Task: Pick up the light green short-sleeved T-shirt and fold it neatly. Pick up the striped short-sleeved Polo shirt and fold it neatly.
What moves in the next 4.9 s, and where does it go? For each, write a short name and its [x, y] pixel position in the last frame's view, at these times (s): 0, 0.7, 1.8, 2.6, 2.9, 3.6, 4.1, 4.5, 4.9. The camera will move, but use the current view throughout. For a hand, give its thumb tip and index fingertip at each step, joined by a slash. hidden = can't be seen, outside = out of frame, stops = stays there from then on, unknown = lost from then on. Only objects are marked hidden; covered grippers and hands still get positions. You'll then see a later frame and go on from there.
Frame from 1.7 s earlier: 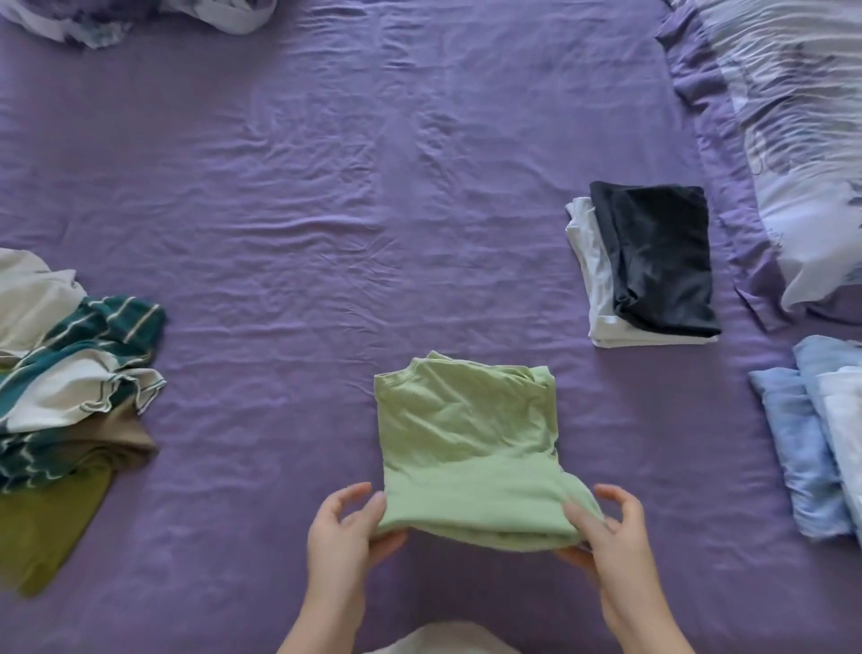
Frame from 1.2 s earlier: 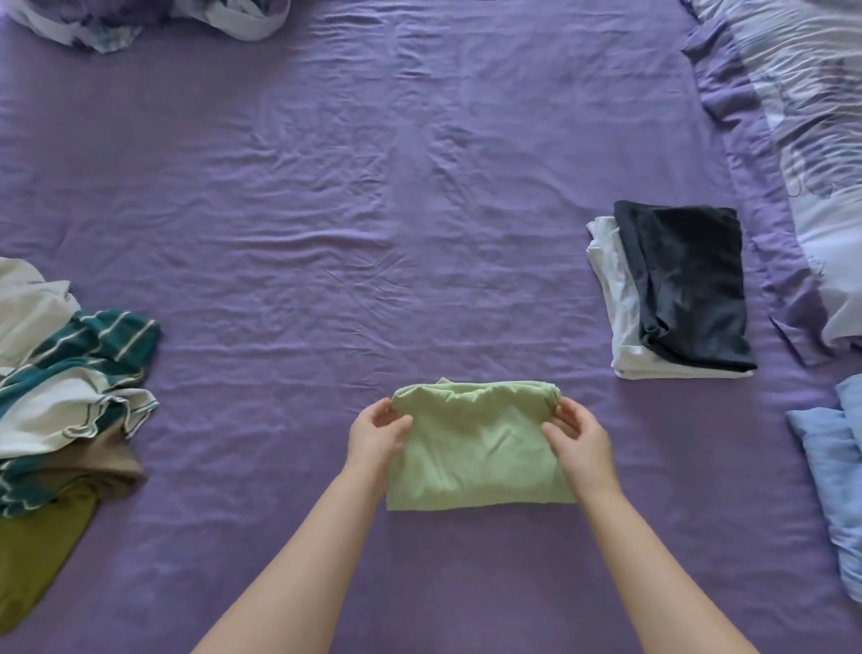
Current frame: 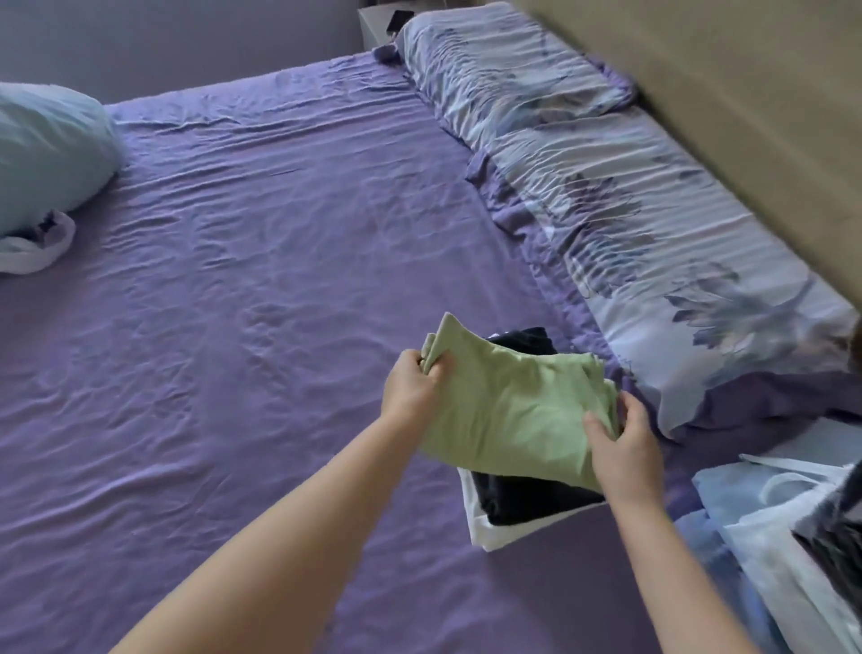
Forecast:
light green T-shirt: [519, 407] [513, 392] [502, 422] stops
left hand: [443, 351]/[436, 366] [522, 419]/[511, 377] outside unknown
right hand: [589, 411]/[616, 388] [542, 452]/[546, 423] outside outside outside outside outside unknown

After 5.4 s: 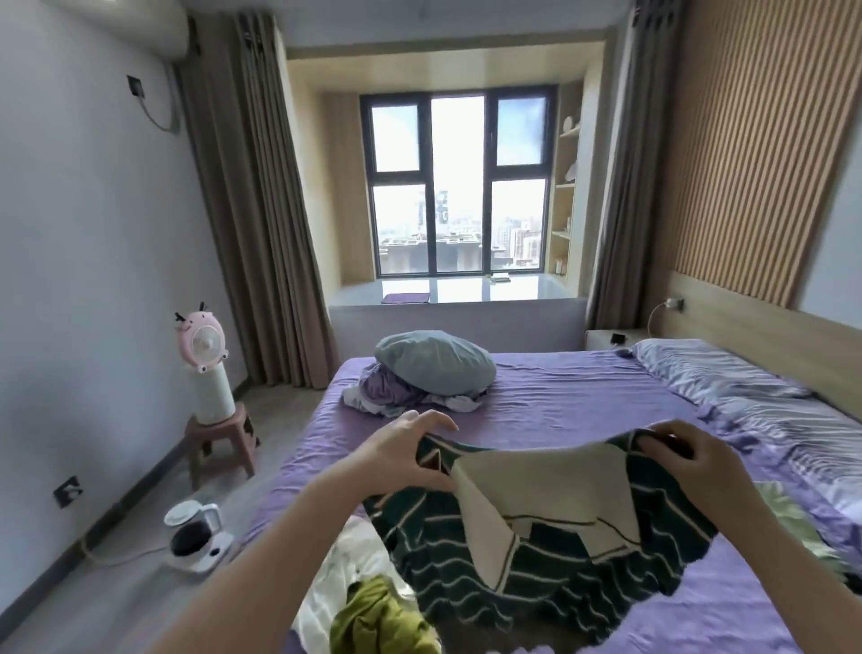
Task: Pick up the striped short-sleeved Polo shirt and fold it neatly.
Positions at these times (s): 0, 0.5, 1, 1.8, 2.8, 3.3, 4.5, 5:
teal striped polo shirt: [539, 553] [741, 563] outside outside [648, 652] [641, 632] outside outside
left hand: [457, 484]/[458, 429] [625, 407]/[628, 404] [728, 417]/[732, 419] [663, 588]/[661, 608] [573, 572]/[571, 573] [563, 558]/[553, 561] outside outside
right hand: [640, 441]/[637, 443] outside outside [772, 593]/[775, 597] [665, 579]/[665, 576] [665, 564]/[672, 569] outside outside

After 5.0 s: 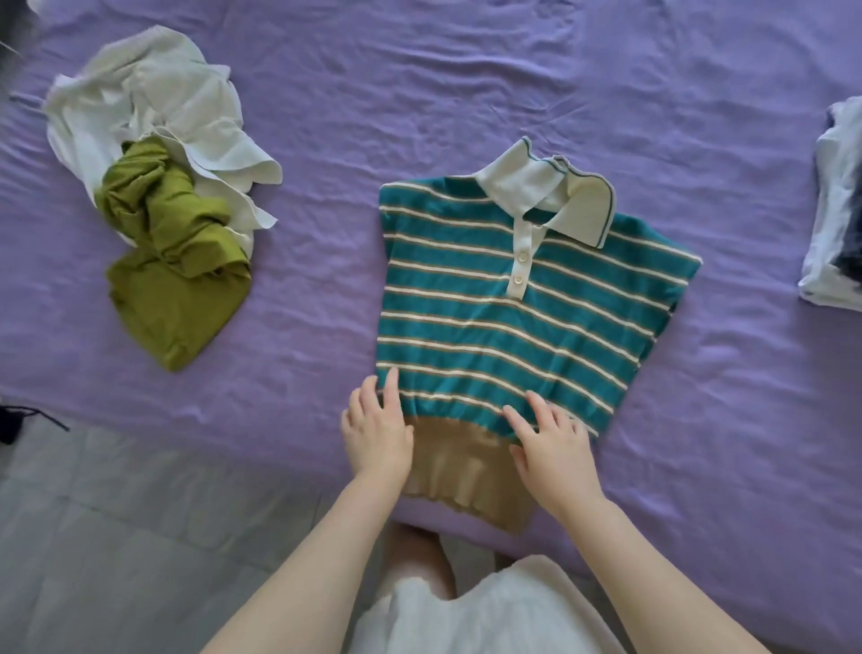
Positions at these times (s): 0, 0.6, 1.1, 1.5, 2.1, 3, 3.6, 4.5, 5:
teal striped polo shirt: [509, 324] [507, 321] [517, 309] [515, 296] [512, 302] [516, 301] [513, 309] [516, 318] [509, 314]
left hand: [408, 416]/[389, 366] [518, 229]/[511, 204] [539, 133]/[511, 153] [506, 163]/[499, 161] [468, 161]/[470, 170] [590, 168]/[590, 168] [583, 153]/[580, 158] [561, 217]/[551, 223] [492, 171]/[511, 175]
right hand: [512, 441]/[504, 400] [557, 252]/[567, 227] [572, 168]/[578, 171] [600, 145]/[596, 159] [599, 157]/[598, 170] [593, 195]/[620, 178] [580, 238]/[583, 230] [583, 215]/[593, 166] [549, 216]/[562, 185]

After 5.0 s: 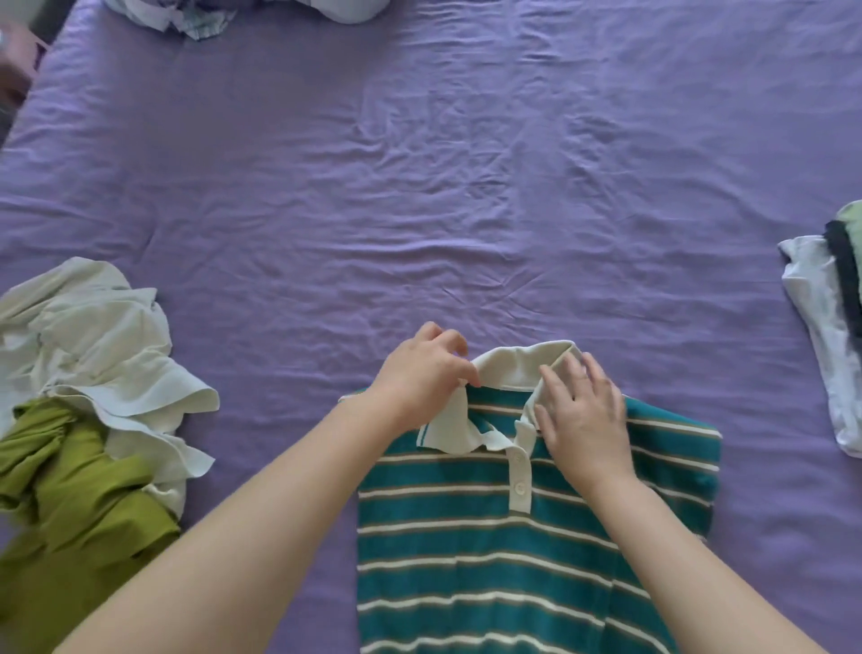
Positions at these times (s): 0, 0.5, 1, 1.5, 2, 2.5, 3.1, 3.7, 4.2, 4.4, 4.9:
teal striped polo shirt: [519, 539] [518, 538] [514, 538] [516, 536] [526, 542] [520, 539] [520, 539] [524, 547] [540, 510] [531, 481] [533, 463]
left hand: [461, 374]/[483, 371] [465, 364]/[482, 365] [482, 421]/[505, 392] [537, 387]/[524, 376] [568, 433]/[566, 409] [531, 569]/[533, 513] outside outside [444, 485]/[449, 479] [444, 404]/[451, 398] [522, 415]/[503, 389]
right hand: [535, 407]/[540, 367] [490, 414]/[486, 409] [536, 458]/[548, 423] [593, 420]/[582, 393] [663, 467]/[668, 417] [596, 643]/[589, 575] outside outside [639, 492]/[635, 477] [633, 417]/[635, 407] [632, 466]/[630, 407]

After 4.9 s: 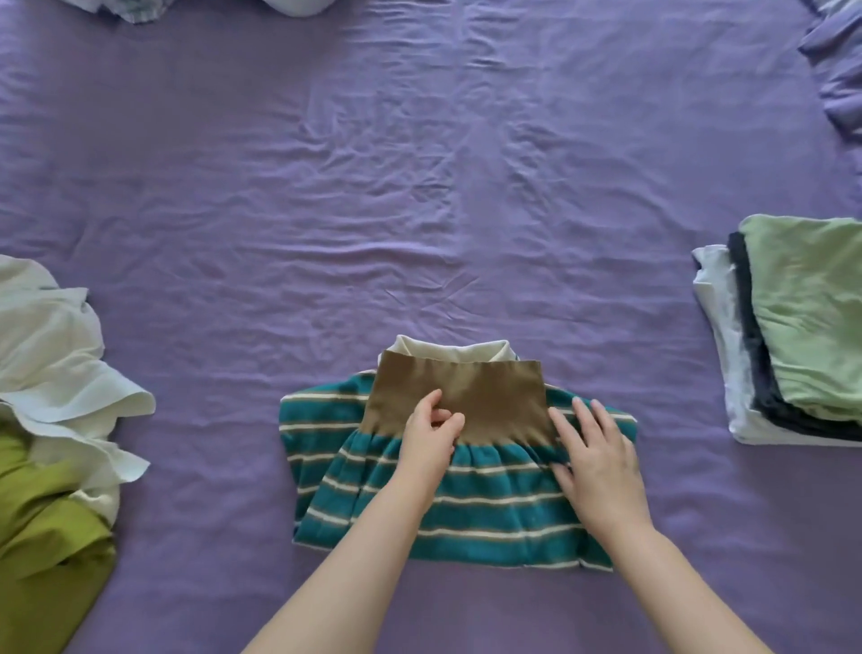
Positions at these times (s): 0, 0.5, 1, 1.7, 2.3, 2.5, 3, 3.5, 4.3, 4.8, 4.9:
teal striped polo shirt: [461, 458] [461, 458] [451, 466] [440, 473] [471, 475] [521, 468] [541, 468] [539, 475] outside outside outside
left hand: [457, 413]/[442, 389] [365, 523]/[353, 521] [278, 498]/[284, 489] [310, 538]/[309, 504] [453, 549]/[464, 531] [565, 547]/[569, 536] [607, 543]/[605, 542] [502, 429]/[500, 433] outside outside/[859, 248] outside/[842, 270]
right hand: [557, 459]/[556, 404] [470, 540]/[458, 499] [398, 539]/[397, 497] [259, 438]/[307, 380] [448, 405]/[484, 364] [544, 414]/[574, 381] [602, 446]/[649, 414] [597, 443]/[606, 451] outside outside outside

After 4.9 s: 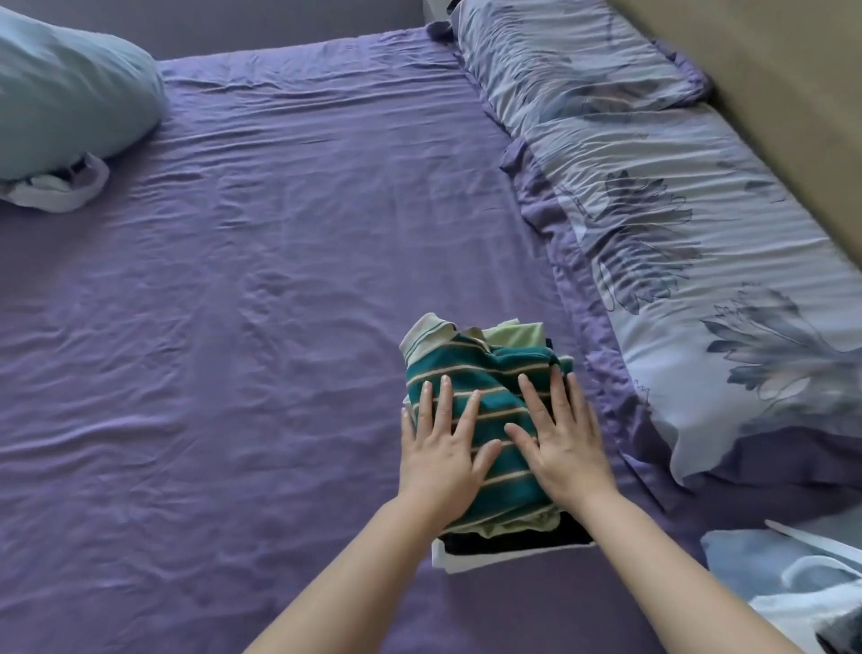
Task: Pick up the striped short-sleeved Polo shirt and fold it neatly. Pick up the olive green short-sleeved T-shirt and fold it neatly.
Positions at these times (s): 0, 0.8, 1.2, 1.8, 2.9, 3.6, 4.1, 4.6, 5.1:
left hand: [496, 435]/[476, 382] [372, 581]/[356, 538] outside unknown
right hand: [510, 424]/[539, 371] [415, 560]/[428, 513] outside unknown

